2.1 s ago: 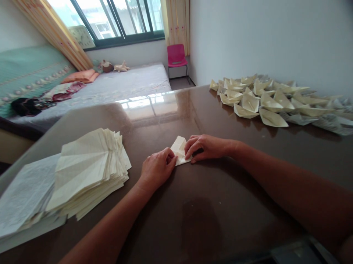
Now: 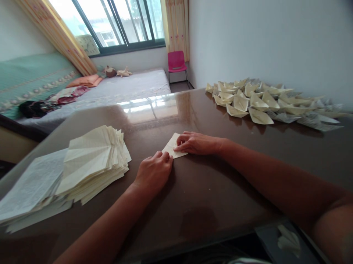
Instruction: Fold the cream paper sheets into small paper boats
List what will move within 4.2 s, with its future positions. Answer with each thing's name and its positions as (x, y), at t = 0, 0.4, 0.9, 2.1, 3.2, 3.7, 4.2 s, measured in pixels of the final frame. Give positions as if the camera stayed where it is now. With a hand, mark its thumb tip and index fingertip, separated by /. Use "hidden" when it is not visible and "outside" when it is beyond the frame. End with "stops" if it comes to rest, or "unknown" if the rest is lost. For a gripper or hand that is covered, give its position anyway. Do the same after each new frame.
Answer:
folded cream paper sheet: (173, 147) (172, 148) (173, 148) (182, 162) (174, 155) (173, 155) (171, 154)
left hand: (166, 164)/(172, 160) (162, 167)/(164, 170) (168, 151)/(168, 140) (172, 156)/(177, 152) (169, 155)/(172, 151) (172, 166)/(173, 160) (167, 163)/(170, 160)
right hand: (182, 152)/(174, 153) (182, 152)/(175, 153) (180, 152)/(173, 151) (181, 152)/(181, 155) (182, 152)/(177, 151) (181, 166)/(177, 155) (179, 161)/(177, 156)

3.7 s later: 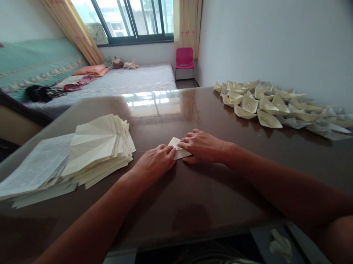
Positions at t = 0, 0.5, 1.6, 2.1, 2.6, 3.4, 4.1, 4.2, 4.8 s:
left hand: (175, 160)/(177, 154) (171, 157)/(174, 154) (171, 154)/(172, 155) (169, 145)/(168, 148) (169, 144)/(166, 146) (172, 156)/(179, 147) (173, 158)/(182, 148) (173, 157)/(181, 147) (170, 156)/(174, 148)
right hand: (184, 160)/(181, 150) (183, 156)/(181, 151) (185, 151)/(186, 152) (184, 144)/(185, 147) (184, 141)/(189, 141) (184, 141)/(187, 140) (184, 141)/(187, 139) (184, 141)/(187, 140) (192, 154)/(192, 155)

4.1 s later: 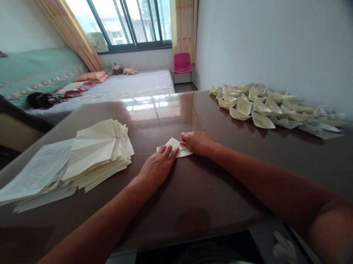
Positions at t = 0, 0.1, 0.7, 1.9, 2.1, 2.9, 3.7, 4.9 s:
folded cream paper sheet: (176, 148) (176, 148) (176, 148) (176, 149) (177, 151) (168, 151) (171, 154) (172, 142)
left hand: (171, 160)/(179, 150) (171, 159)/(178, 149) (168, 158)/(172, 150) (172, 150)/(171, 151) (172, 151)/(172, 148) (167, 144)/(166, 142) (171, 145)/(174, 142) (164, 144)/(162, 140)
right hand: (181, 143)/(184, 142) (181, 144)/(185, 142) (189, 156)/(189, 157) (181, 148)/(184, 145) (181, 150)/(184, 146) (177, 145)/(177, 143) (176, 144)/(178, 147) (182, 138)/(183, 141)

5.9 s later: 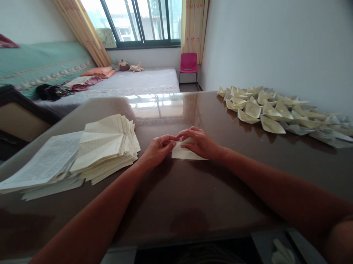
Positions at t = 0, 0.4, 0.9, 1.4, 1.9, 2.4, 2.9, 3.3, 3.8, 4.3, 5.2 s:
folded cream paper sheet: (184, 151) (186, 155) (188, 155) (191, 156) (191, 150) (180, 135) (181, 140) stops
left hand: (179, 143)/(181, 142) (180, 146)/(179, 147) (180, 147)/(177, 150) (180, 150)/(177, 153) (174, 139)/(175, 139) (154, 138)/(159, 132) (164, 146)/(170, 141) (172, 149)/(174, 150) (175, 147)/(175, 150) (171, 142)/(171, 143) (173, 144)/(175, 141)
right hand: (182, 146)/(177, 139) (181, 149)/(180, 149) (182, 146)/(182, 147) (182, 146)/(184, 147) (186, 138)/(187, 139) (197, 136)/(195, 135) (199, 140)/(196, 140) (199, 145)/(192, 143) (192, 142)/(192, 144) (190, 139)/(191, 141) (189, 141)/(192, 139)

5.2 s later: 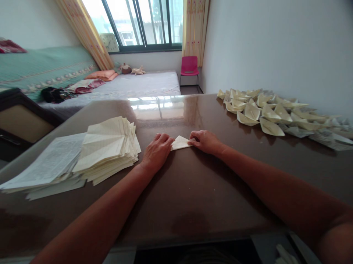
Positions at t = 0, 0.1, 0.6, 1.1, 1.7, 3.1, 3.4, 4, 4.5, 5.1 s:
folded cream paper sheet: (180, 143) (182, 142) (180, 142) (181, 142) (180, 142) (182, 144) (182, 148) (179, 159) (179, 160) (176, 162)
left hand: (173, 146)/(175, 142) (175, 149)/(180, 145) (178, 154)/(184, 146) (178, 155)/(183, 147) (174, 149)/(173, 137) (180, 152)/(180, 154) (181, 155)/(180, 155) (184, 160)/(177, 150) (182, 153)/(179, 151) (184, 150)/(182, 151)
right hand: (189, 142)/(192, 141) (189, 142)/(191, 141) (188, 146)/(185, 143) (194, 151)/(191, 149) (198, 150)/(197, 152) (191, 143)/(193, 142) (189, 146)/(189, 146) (187, 151)/(186, 149) (186, 152)/(186, 150) (184, 149)/(186, 151)

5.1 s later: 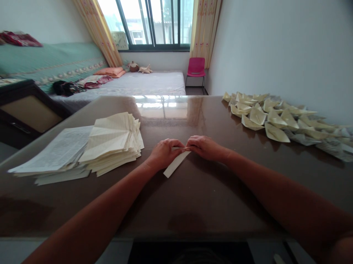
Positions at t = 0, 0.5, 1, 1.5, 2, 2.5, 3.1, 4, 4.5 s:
folded cream paper sheet: (178, 161) (177, 160) (180, 146) (182, 138) (183, 138) (182, 138) (183, 137) (187, 146) (187, 148)
left hand: (186, 149)/(184, 150) (184, 150)/(185, 151) (179, 140)/(179, 141) (172, 135)/(172, 134) (171, 134)/(170, 134) (174, 135)/(171, 134) (175, 138)/(174, 136) (182, 145)/(183, 144) (181, 146)/(180, 150)
right hand: (186, 149)/(188, 151) (185, 149)/(195, 150) (189, 147)/(191, 149) (191, 146)/(195, 147) (191, 146)/(196, 148) (191, 146)/(195, 147) (192, 144)/(195, 146) (187, 142)/(188, 144) (185, 144)/(185, 145)

